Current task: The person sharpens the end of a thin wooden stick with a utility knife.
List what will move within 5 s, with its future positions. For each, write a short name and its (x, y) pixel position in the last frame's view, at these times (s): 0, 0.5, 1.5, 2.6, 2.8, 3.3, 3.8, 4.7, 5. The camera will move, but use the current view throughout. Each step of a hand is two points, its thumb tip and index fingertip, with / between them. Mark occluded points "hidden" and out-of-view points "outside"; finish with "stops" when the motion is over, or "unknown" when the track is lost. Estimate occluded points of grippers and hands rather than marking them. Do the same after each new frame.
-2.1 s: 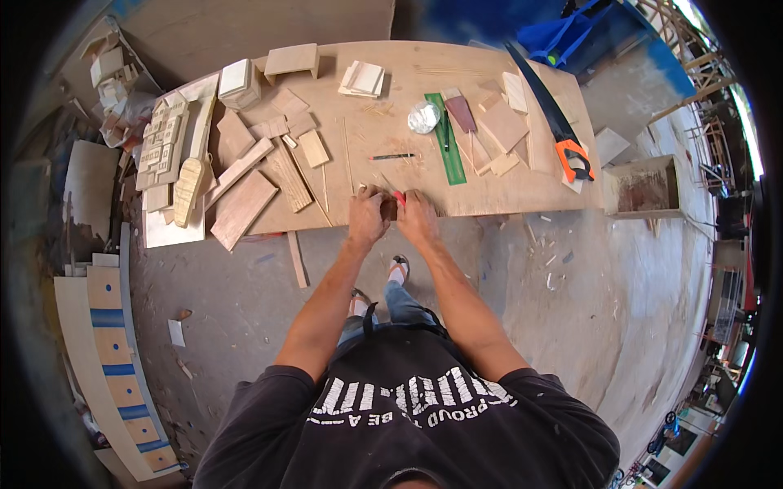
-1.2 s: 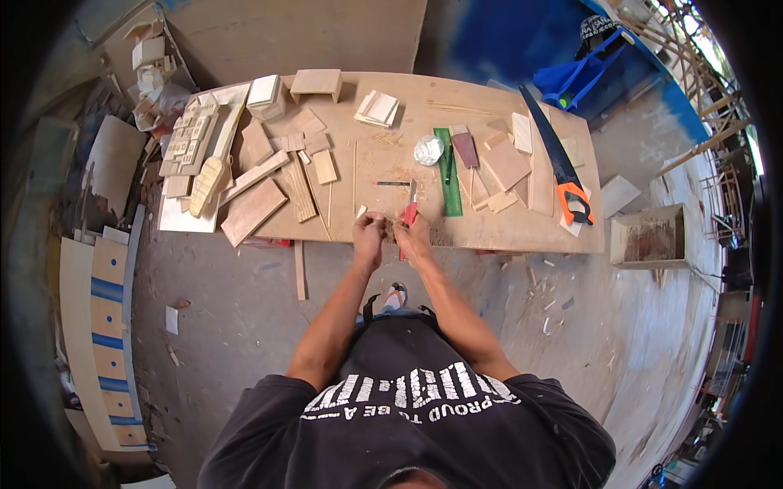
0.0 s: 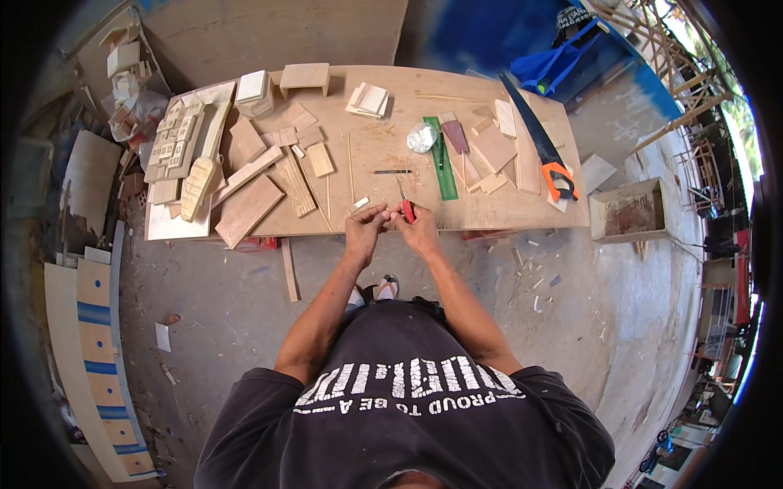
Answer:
red utility knife: (407, 209) (410, 208) (421, 226) (446, 188) (444, 191) (451, 204) (431, 200) (408, 215) (415, 215)
left hand: (387, 214)/(387, 205) (383, 216)/(386, 211) (397, 231)/(404, 232) (346, 158)/(346, 154) (346, 157)/(344, 150) (362, 152)/(361, 152) (381, 194)/(381, 189) (389, 229)/(392, 221) (393, 230)/(396, 233)
right hand: (394, 215)/(396, 213) (395, 217)/(395, 216) (408, 232)/(408, 235) (436, 193)/(435, 194) (433, 197)/(434, 200) (440, 211)/(440, 211) (419, 202)/(418, 206) (397, 225)/(396, 225) (401, 225)/(399, 221)

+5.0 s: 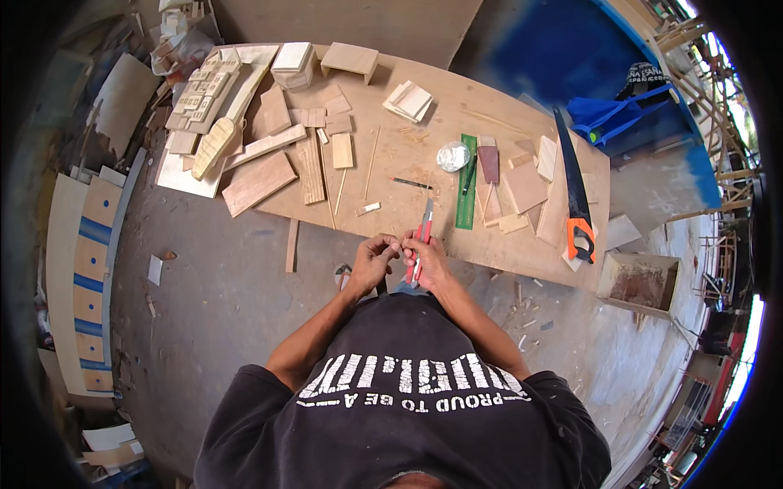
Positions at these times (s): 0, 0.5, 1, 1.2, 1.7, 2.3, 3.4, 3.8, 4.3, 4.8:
red utility knife: (423, 233) (416, 225) (400, 227) (400, 227) (405, 226) (405, 226) (402, 221) (403, 222) (405, 251) (402, 250)
long thin wooden stick: (328, 199) (328, 199) (328, 199) (328, 199) (328, 199) (328, 199) (330, 185) (331, 180) stops
short thin wooden stick: (399, 243) (394, 234) (389, 225) (389, 224) (391, 226) (393, 227) hidden hidden hidden (400, 232)
left hand: (396, 243)/(399, 246) (379, 225)/(375, 227) (393, 233)/(394, 228) (393, 232)/(395, 226) (363, 210)/(361, 205) (390, 235)/(391, 229) (385, 222)/(352, 197) unknown
right hand: (406, 241)/(405, 235) (407, 233)/(408, 229) (401, 230)/(402, 225) (401, 231)/(401, 225) (401, 231)/(403, 226) (400, 228)/(405, 226) (399, 226)/(401, 223) (400, 225)/(403, 225) (408, 249)/(391, 260) (403, 248)/(391, 260)

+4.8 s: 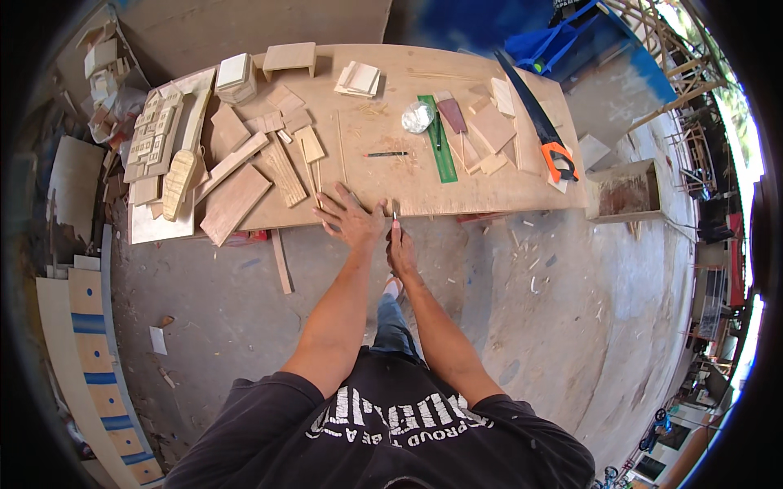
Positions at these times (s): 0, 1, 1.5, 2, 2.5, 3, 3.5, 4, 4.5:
long thin wooden stick: (307, 167) hidden hidden hidden (331, 160) (334, 166) stops
right hand: (397, 222)/(387, 239) (394, 218)/(389, 237) (394, 217)/(392, 239) (394, 214)/(392, 235) (396, 222)/(393, 241) (394, 227)/(390, 244) (392, 236)/(385, 253) stops

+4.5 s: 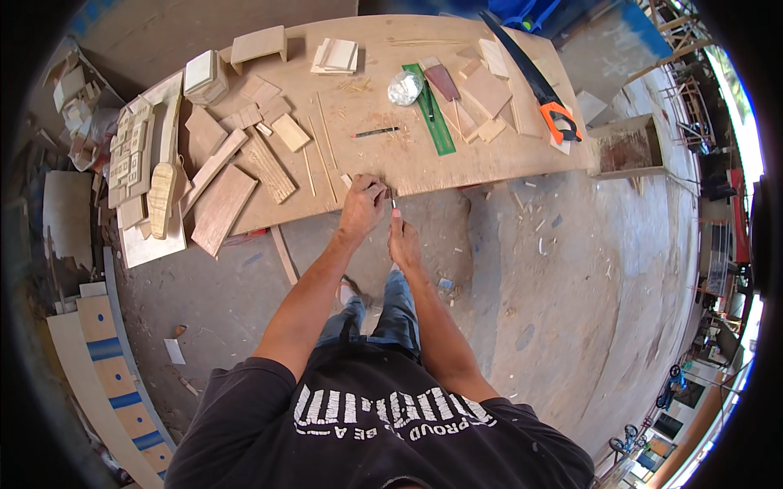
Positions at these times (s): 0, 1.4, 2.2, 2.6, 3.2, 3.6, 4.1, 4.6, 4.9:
red utility knife: (395, 214) (399, 242) (399, 152) (418, 157) stops
short thin wooden stick: (388, 192) hidden hidden hidden (382, 177) (366, 168) (354, 169) hidden hidden
left hand: (382, 193)/(385, 188) (387, 187)/(389, 185) (356, 191)/(358, 180) (369, 193)/(365, 184) (381, 174)/(381, 175) (364, 169)/(364, 168) (349, 170)/(351, 167) (304, 240)/(306, 238) (316, 258)/(314, 258)
right hand: (396, 210)/(390, 234) (400, 233)/(397, 250) (407, 172)/(407, 157) (388, 196)/(386, 193) (387, 175)/(385, 172) (374, 173)/(369, 170) (360, 167)/(360, 163) (353, 115)/(354, 114) (354, 116)/(352, 113)

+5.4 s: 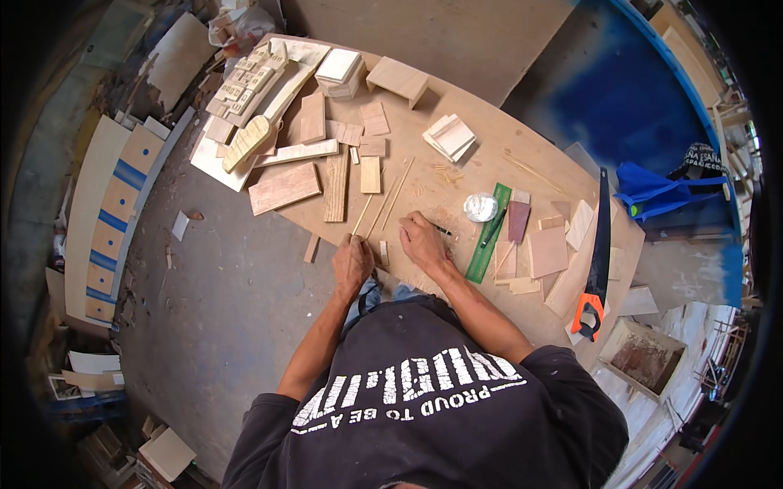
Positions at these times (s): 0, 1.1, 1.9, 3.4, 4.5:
long thin wooden stick: (380, 211) (404, 240) (353, 258) (329, 261) (327, 266)
left hand: (363, 243)/(360, 242) (376, 272)/(378, 271) (341, 287)/(343, 287) (323, 290)/(326, 290) (326, 290)/(328, 289)
right hand: (402, 230)/(401, 223) (423, 208)/(423, 207) (434, 190)/(434, 186) (432, 181)/(433, 179) (456, 173)/(454, 176)

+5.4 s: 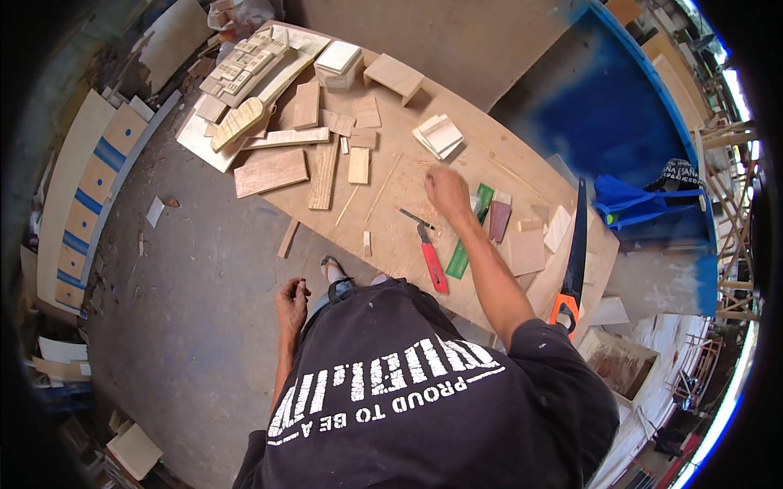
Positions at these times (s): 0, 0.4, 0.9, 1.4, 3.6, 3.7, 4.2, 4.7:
red utility knife: (432, 260) (436, 254) (456, 245) (460, 251) (456, 262) stops
long thin wooden stick: (306, 257) (334, 248) (324, 237) (310, 253) (341, 222) (345, 223) (342, 229) (373, 255)
left hand: (302, 282)/(305, 282) (312, 270)/(314, 273) (314, 264)/(315, 266) (307, 285)/(309, 285) (332, 251)/(340, 250) (331, 253)/(339, 252) (325, 261)/(335, 257) (398, 268)/(405, 267)
right hand: (429, 184)/(431, 183) (433, 260)/(443, 248) (449, 253)/(455, 248) (423, 255)/(421, 233) (402, 359)/(402, 357) (395, 356)/(395, 351) (425, 333)/(427, 330) (430, 244)/(426, 245)

